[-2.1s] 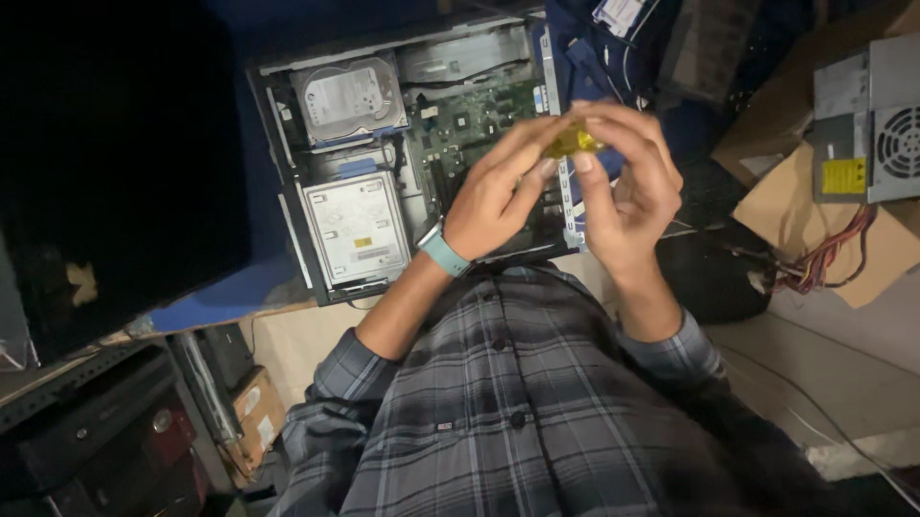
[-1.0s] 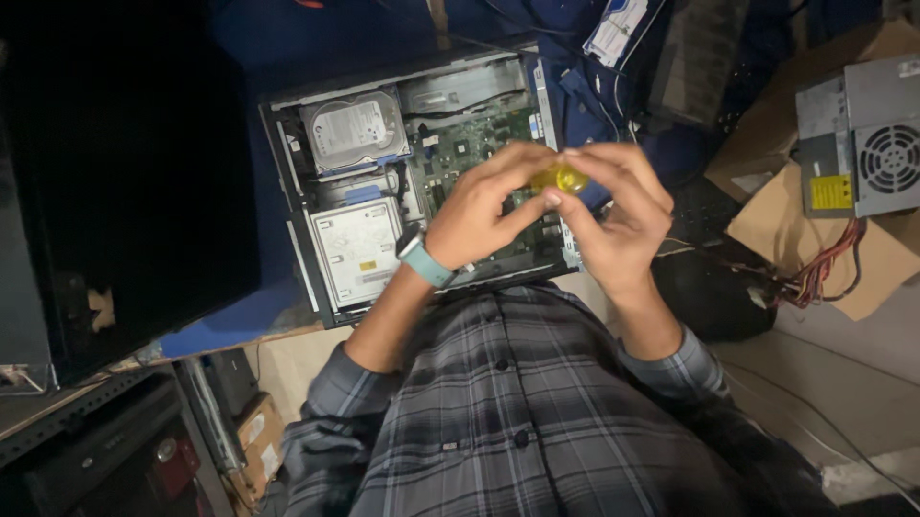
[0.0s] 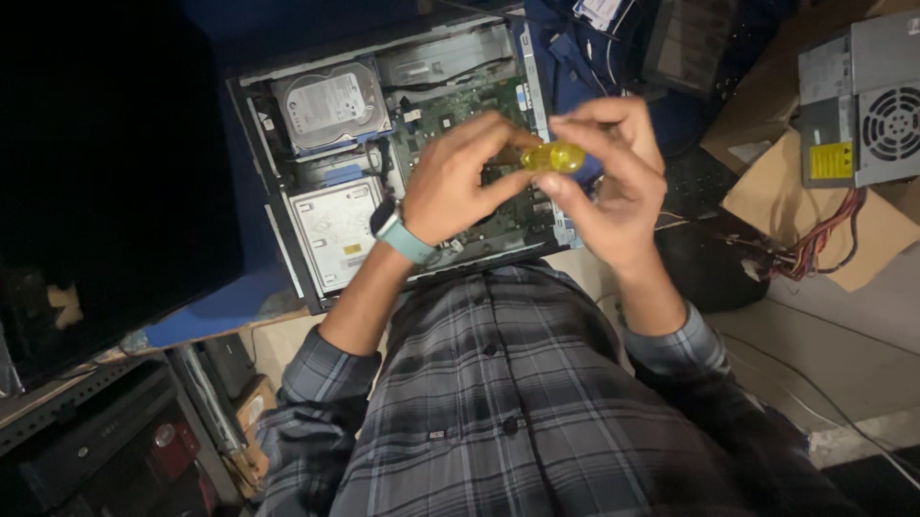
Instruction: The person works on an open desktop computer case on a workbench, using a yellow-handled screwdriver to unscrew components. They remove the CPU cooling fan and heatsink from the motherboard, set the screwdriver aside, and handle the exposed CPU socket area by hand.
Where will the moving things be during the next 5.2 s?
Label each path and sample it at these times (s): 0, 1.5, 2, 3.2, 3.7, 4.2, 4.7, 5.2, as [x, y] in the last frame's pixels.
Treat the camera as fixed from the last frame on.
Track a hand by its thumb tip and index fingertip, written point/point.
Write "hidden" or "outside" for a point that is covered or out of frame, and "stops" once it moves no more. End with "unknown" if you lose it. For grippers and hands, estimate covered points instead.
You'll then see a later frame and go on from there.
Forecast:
yellow-handled screwdriver: [546, 158] [545, 137] [526, 155] [474, 158] [474, 161] [478, 148] [484, 153] [490, 148]
left hand: [532, 175]/[529, 147] [525, 159]/[508, 152] [524, 168]/[510, 156] [461, 180]/[459, 168] [474, 169]/[471, 154] [465, 175]/[460, 154] [485, 171]/[481, 154] [482, 165]/[481, 152]
right hand: [540, 178]/[558, 129] [531, 146]/[557, 121] [537, 151]/[562, 144] [518, 191]/[497, 151] [518, 164]/[522, 133] [514, 183]/[479, 130] [542, 187]/[522, 153] [489, 157]/[524, 123]

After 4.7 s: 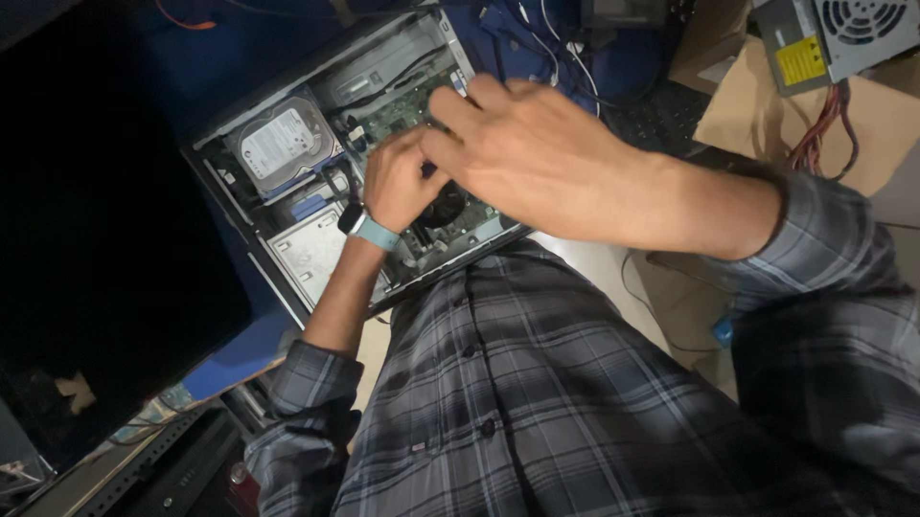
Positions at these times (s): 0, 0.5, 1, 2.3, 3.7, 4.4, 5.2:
yellow-handled screwdriver: [438, 148] [445, 142] [446, 144] [517, 210] [536, 271] [522, 285] [445, 234]
left hand: [453, 163]/[444, 147] [451, 157]/[446, 144] [447, 168]/[438, 154] [549, 238]/[493, 179] [555, 276]/[536, 263] [555, 269]/[539, 282] [466, 244]/[482, 216]
right hand: [494, 170]/[461, 143] [431, 155]/[455, 112] [487, 167]/[452, 141] [539, 218]/[529, 199] [544, 306]/[550, 294] [525, 343]/[525, 336] [447, 255]/[481, 274]

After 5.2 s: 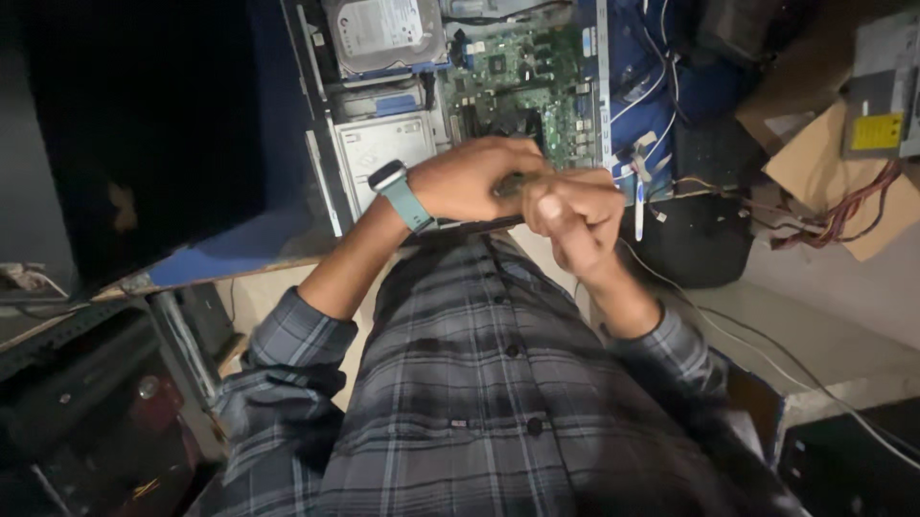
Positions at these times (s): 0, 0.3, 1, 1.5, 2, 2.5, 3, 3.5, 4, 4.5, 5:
yellow-handled screwdriver: [517, 185] [534, 174] [562, 182] [559, 190] [558, 195] [549, 182] [554, 182] [567, 184] [545, 198] [517, 208] [519, 185]
left hand: [518, 206]/[540, 184] [534, 184]/[527, 179] [521, 184]/[524, 177] [525, 190]/[523, 179] [528, 199]/[531, 178] [563, 182]/[574, 157] [551, 196]/[556, 173] [562, 186]/[562, 173] [549, 187]/[550, 172] [534, 180]/[522, 175] [526, 170]/[531, 159]
right hand: [549, 199]/[557, 231] [544, 148]/[536, 167] [543, 161]/[548, 178] [516, 184]/[546, 210] [533, 169]/[542, 202] [527, 187]/[542, 170] [522, 158]/[534, 200] [529, 185]/[557, 216] [512, 174]/[527, 198] [491, 217]/[513, 203] [510, 213]/[519, 191]

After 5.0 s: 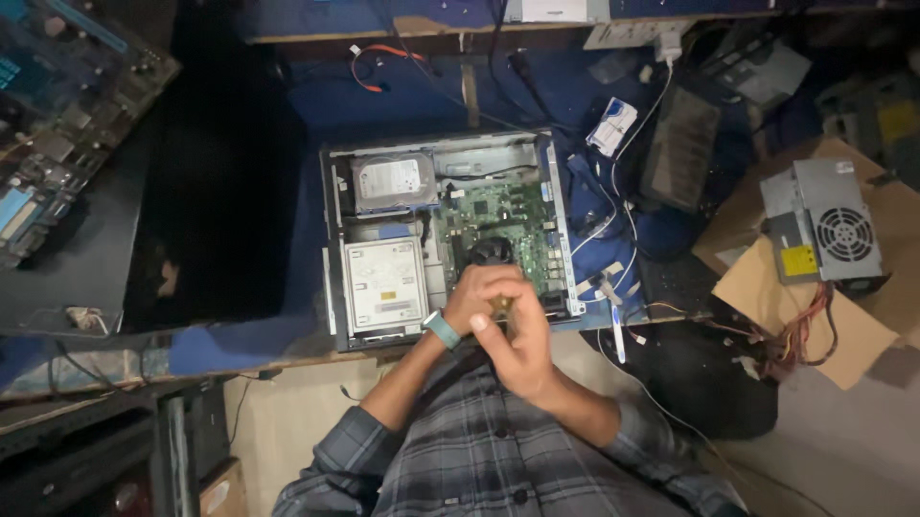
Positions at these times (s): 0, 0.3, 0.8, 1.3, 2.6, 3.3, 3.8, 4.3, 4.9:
yellow-handled screwdriver: [500, 303] [491, 325] [499, 328] [516, 345] [505, 309] [514, 276] [504, 304] [511, 302] [513, 320]
left hand: [514, 294]/[518, 286] [509, 300]/[509, 304] [519, 292]/[508, 303] [525, 292]/[503, 306] [521, 297]/[520, 288] [519, 289]/[522, 276] [515, 311]/[518, 287] [516, 314]/[520, 301] [523, 317]/[527, 300]
right hand: [481, 319]/[489, 301] [451, 345]/[492, 344] [458, 326]/[484, 334] [480, 327]/[497, 343] [469, 329]/[493, 334] [476, 276]/[503, 297] [469, 313]/[480, 312] [483, 300]/[499, 308] [474, 322]/[498, 328]

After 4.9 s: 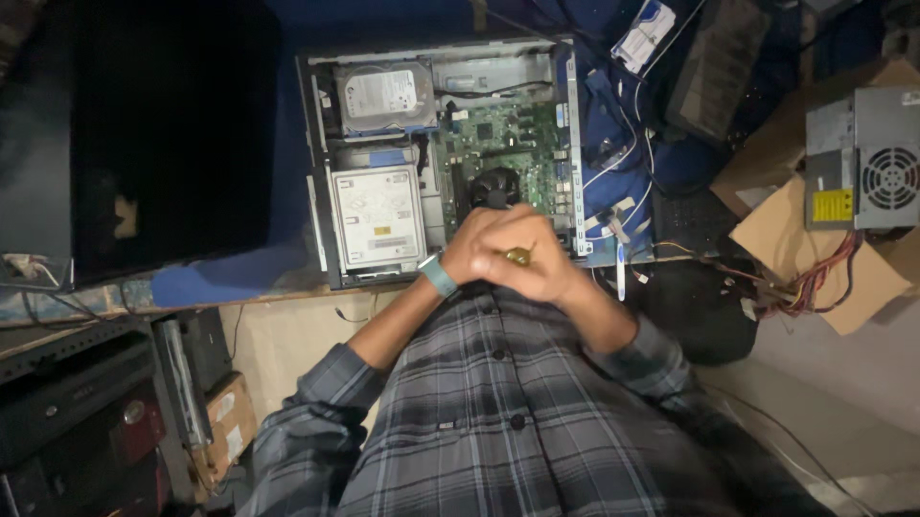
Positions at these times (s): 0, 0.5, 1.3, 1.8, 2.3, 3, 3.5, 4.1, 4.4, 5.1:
yellow-handled screwdriver: [515, 256] [525, 243] [530, 240] [535, 246] [523, 233] [516, 227] [519, 210] [520, 221] [519, 225] [515, 217]
left hand: [524, 251]/[529, 232] [523, 242]/[531, 223] [528, 234]/[533, 213] [531, 236]/[529, 225] [526, 233]/[521, 221] [527, 231]/[526, 217] [517, 224]/[526, 209] [501, 232]/[501, 219] [502, 233]/[497, 222] [498, 227]/[498, 211]
right hand: [476, 261]/[500, 267] [481, 241]/[504, 244] [493, 221]/[516, 237] [485, 241]/[495, 249] [474, 235]/[506, 241] [487, 231]/[505, 226] [496, 225]/[535, 193] [521, 238]/[520, 205] [500, 243]/[524, 205] [517, 241]/[514, 196]

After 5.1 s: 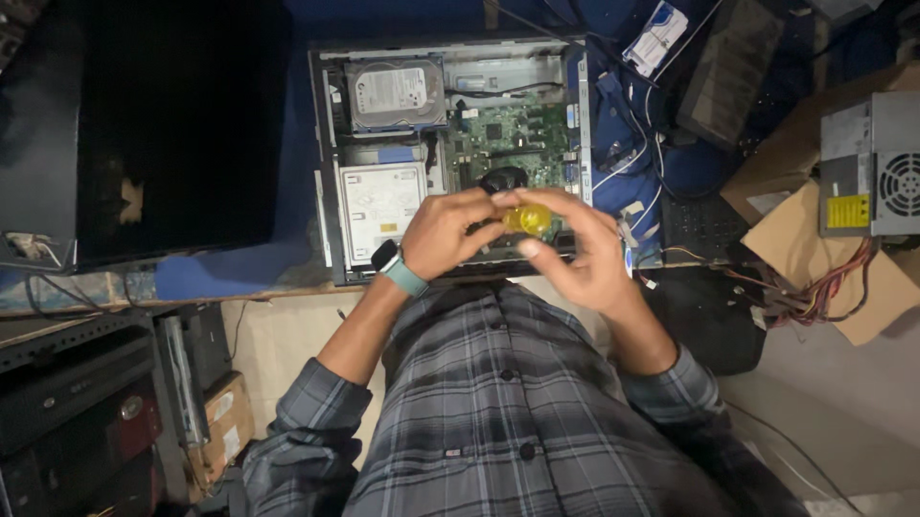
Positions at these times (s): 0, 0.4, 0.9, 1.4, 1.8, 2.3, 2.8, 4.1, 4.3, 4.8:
yellow-handled screwdriver: [523, 218] [532, 213] [532, 213] [514, 237] [506, 224] [521, 204] [545, 220] [520, 206] [532, 228] [522, 188]
left hand: [505, 229]/[505, 213] [516, 225]/[501, 213] [508, 226]/[506, 214] [521, 240]/[526, 218] [522, 225]/[514, 207] [530, 230]/[528, 202] [520, 245]/[524, 223] [509, 219]/[502, 207] [509, 233]/[495, 217] [498, 221]/[492, 208]
right hand: [525, 241]/[524, 195] [530, 227]/[562, 200] [549, 227]/[547, 192] [487, 267]/[523, 250] [461, 224]/[483, 229] [480, 218]/[506, 198] [515, 202]/[543, 210] [491, 219]/[513, 205] [500, 248]/[518, 246] [497, 185]/[506, 184]

